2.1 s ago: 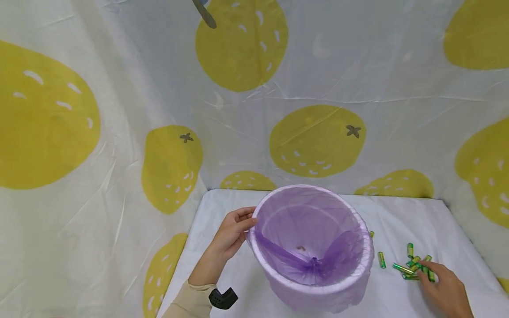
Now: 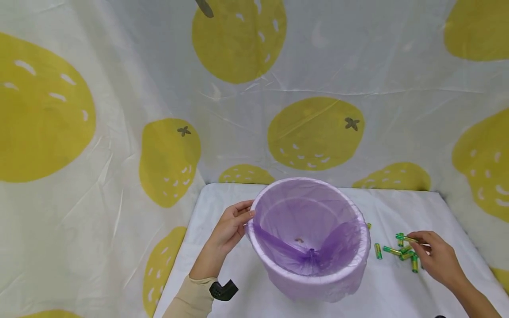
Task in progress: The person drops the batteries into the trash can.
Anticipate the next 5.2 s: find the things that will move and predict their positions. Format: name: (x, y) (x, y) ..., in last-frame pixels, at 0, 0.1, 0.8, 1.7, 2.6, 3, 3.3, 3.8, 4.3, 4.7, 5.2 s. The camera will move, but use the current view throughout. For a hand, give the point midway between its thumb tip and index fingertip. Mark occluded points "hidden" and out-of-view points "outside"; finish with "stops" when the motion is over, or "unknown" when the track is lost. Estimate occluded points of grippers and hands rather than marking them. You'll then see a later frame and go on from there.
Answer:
green and gold battery: (406, 238) (406, 235) (392, 217) (384, 203) (350, 208) (330, 209) (311, 229) (296, 255) stops
right hand: (417, 242) (416, 238) (403, 221) (396, 208) (361, 210) (342, 211) (332, 202) (343, 207) (358, 209) (371, 211) (376, 216)

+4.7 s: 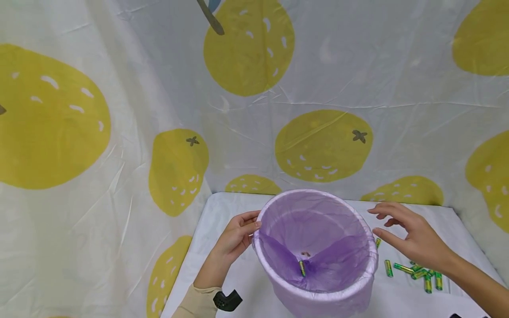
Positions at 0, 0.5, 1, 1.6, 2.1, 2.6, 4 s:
right hand: (379, 225) (385, 229) (387, 235) (394, 241) (397, 250) (402, 257) (408, 268)

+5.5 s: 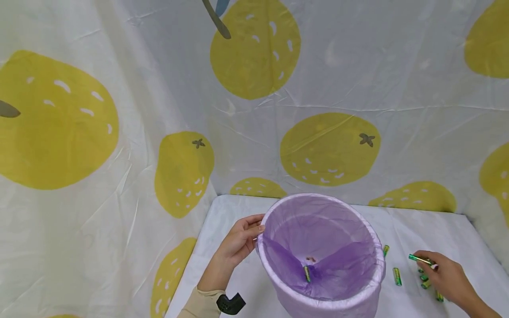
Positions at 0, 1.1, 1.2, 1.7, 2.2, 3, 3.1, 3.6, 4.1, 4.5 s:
green and gold battery: (419, 260) (417, 242) (415, 239) (410, 232) (397, 223) (361, 218) (356, 217) (326, 219) (304, 258) (304, 258)
right hand: (422, 260) (420, 244) (419, 242) (413, 234) (400, 227) (363, 223) (359, 221) (338, 207) (341, 208) (349, 208)

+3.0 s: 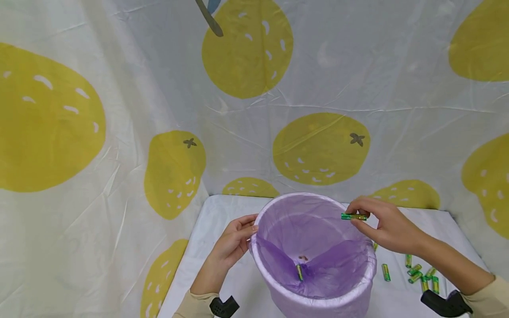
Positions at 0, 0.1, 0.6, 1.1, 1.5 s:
green and gold battery: (353, 216) (348, 216) (319, 218) (298, 258) (298, 258)
right hand: (355, 221) (351, 220) (331, 206) (334, 207) (342, 207)

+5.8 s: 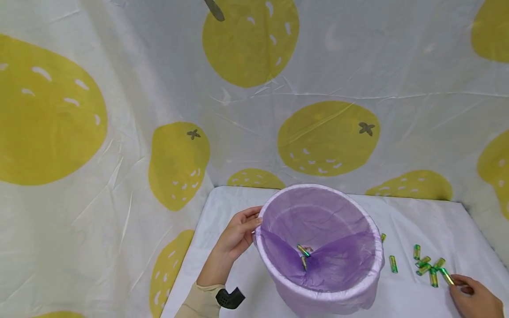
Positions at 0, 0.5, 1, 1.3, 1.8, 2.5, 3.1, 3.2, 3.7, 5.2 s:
green and gold battery: (447, 276) (450, 277) (453, 277) (452, 273) (443, 268) (441, 249) (429, 233) (426, 230) (412, 214) hidden

